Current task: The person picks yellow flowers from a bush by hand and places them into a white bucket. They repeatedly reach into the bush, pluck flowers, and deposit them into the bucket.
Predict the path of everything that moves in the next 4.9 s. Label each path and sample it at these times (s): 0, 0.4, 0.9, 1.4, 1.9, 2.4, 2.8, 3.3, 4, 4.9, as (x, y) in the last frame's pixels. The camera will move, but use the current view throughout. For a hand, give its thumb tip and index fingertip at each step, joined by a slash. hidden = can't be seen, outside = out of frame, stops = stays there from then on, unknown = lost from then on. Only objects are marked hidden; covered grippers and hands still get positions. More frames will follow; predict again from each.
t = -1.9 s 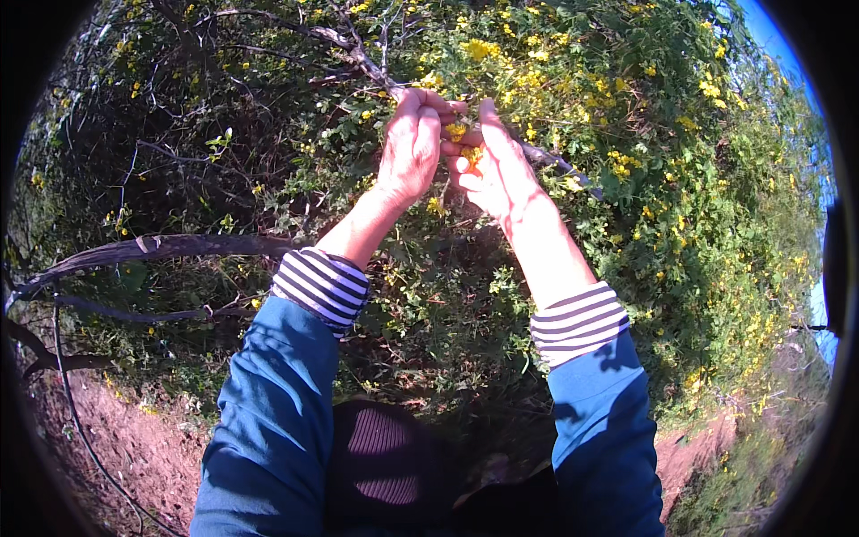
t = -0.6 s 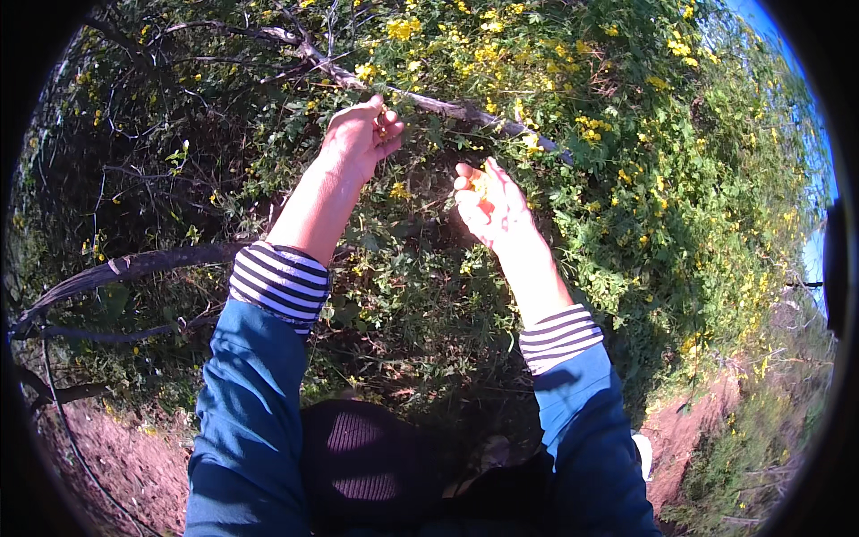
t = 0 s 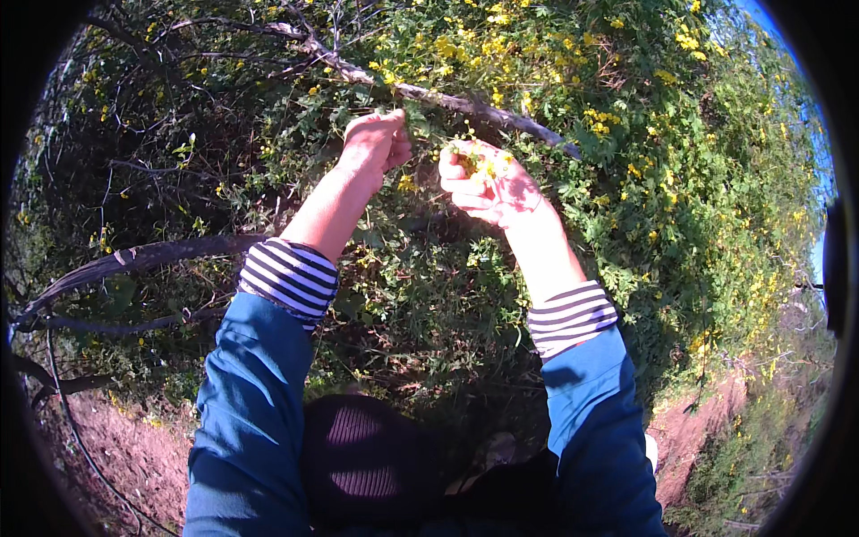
first handful of yellow flowers: (478, 165) (483, 202) (490, 237) (490, 250) (473, 289) (471, 223) (468, 225) (475, 263) (472, 265) (454, 276)
left hand: (405, 110)/(400, 123) (472, 150)/(459, 165) (483, 166)/(479, 185) (478, 173)/(482, 196) (436, 152)/(441, 168) (457, 207)/(456, 227) (403, 162)/(424, 173) (425, 152)/(425, 172) (448, 171)/(434, 193) (449, 177)/(424, 196)
right hand: (470, 142)/(452, 159) (491, 154)/(460, 186) (484, 201)/(469, 222) (489, 214)/(479, 239) (477, 245)/(471, 278) (470, 193)/(459, 216) (468, 206)/(459, 208) (467, 238)/(464, 253) (460, 229)/(451, 257) (438, 239)/(439, 271)

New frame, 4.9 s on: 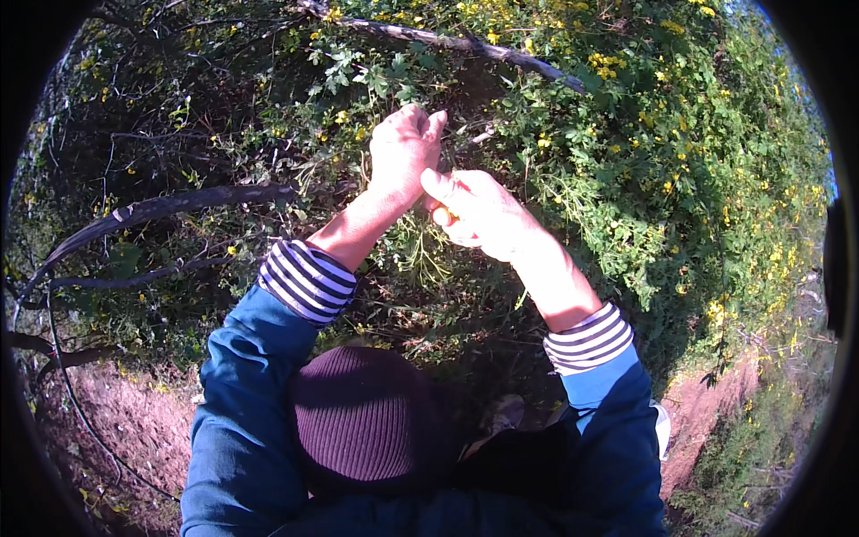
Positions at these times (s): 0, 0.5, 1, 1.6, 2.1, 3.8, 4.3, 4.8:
first handful of yellow flowers: (450, 212) (540, 252) hidden hidden hidden hidden hidden hidden
second handful of yellow flowers: (607, 64) (607, 64) (607, 64) (607, 64) (607, 64) (607, 64) (628, 69) (695, 104)
left hand: (444, 115)/(420, 136) (417, 102)/(411, 121) (410, 88)/(406, 107) (442, 130)/(433, 149) (432, 87)/(443, 106) (513, 227)/(495, 245) (477, 259)/(466, 271) (645, 111)/(626, 96)
right hand: (430, 173)/(434, 208) (527, 230)/(521, 252) (674, 425)/(669, 434) (539, 111)/(507, 74) (482, 89)/(489, 103) (630, 92)/(629, 79) (632, 67)/(628, 63) (688, 99)/(684, 97)

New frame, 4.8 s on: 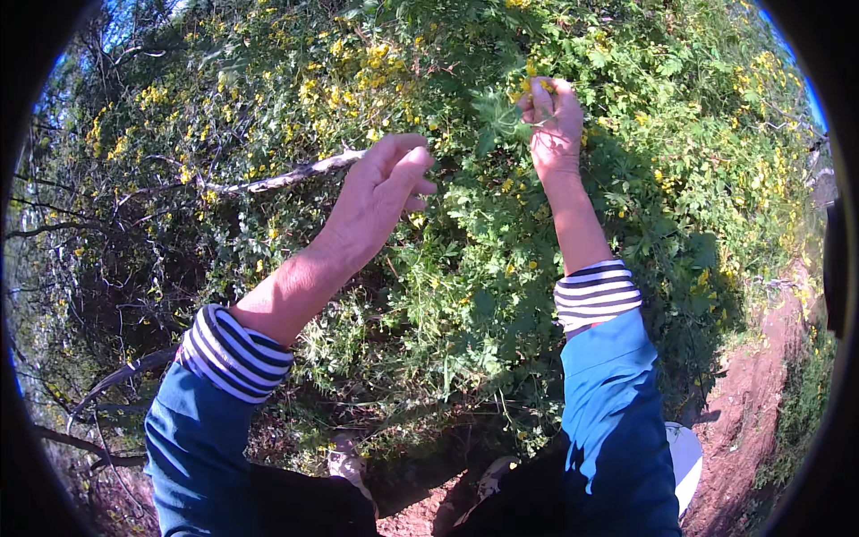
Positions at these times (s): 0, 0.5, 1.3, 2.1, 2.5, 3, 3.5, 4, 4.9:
second handful of yellow flowers: (530, 85) (564, 95) (508, 101) (458, 107) (499, 128) (501, 168) (502, 221) (500, 286) hidden
left hand: (427, 157)/(428, 146) (468, 160)/(455, 193) (499, 86)/(500, 107) (466, 85)/(469, 105) (495, 100)/(470, 124) (497, 115)/(493, 131) (474, 98)/(473, 116) (467, 161)/(476, 170) (485, 211)/(486, 220)
right hand: (532, 81)/(530, 83) (566, 98)/(558, 94) (510, 108)/(506, 101) (496, 100)/(474, 108) (492, 95)/(481, 106) (481, 130)/(471, 141) (480, 153)/(464, 175) (515, 254)/(493, 278) (597, 381)/(602, 368)

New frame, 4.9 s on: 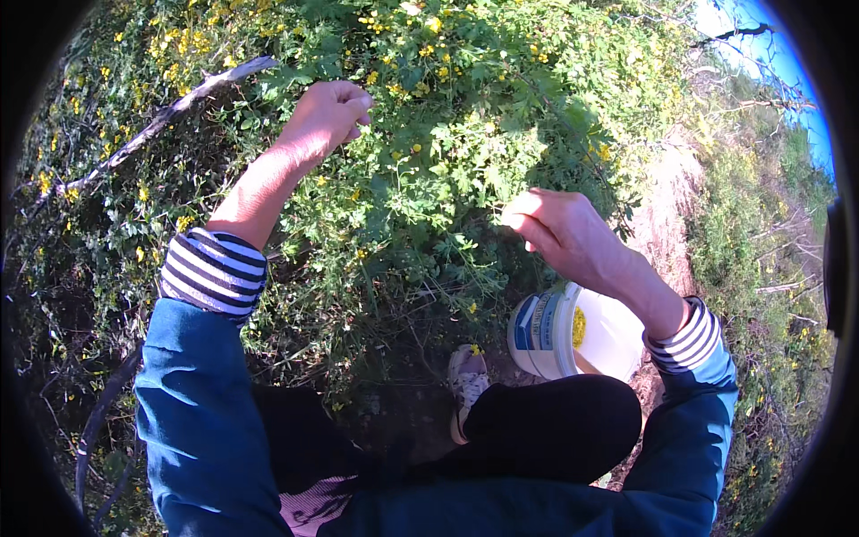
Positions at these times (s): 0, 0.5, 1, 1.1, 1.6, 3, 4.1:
third handful of yellow flowers: hidden (424, 63) (455, 123) (448, 130) (420, 157) (422, 98) (401, 129)
left hand: (367, 100)/(367, 111) (389, 119)/(385, 119) (440, 84)/(435, 103) (443, 88)/(441, 103) (394, 55)/(403, 65) (343, 28)/(353, 37) (377, 89)/(390, 94)
right hand: (529, 231)/(527, 220) (414, 67)/(421, 64) (445, 96)/(437, 109) (435, 103)/(433, 117) (400, 141)/(399, 163) (422, 85)/(417, 92) (391, 109)/(387, 122)

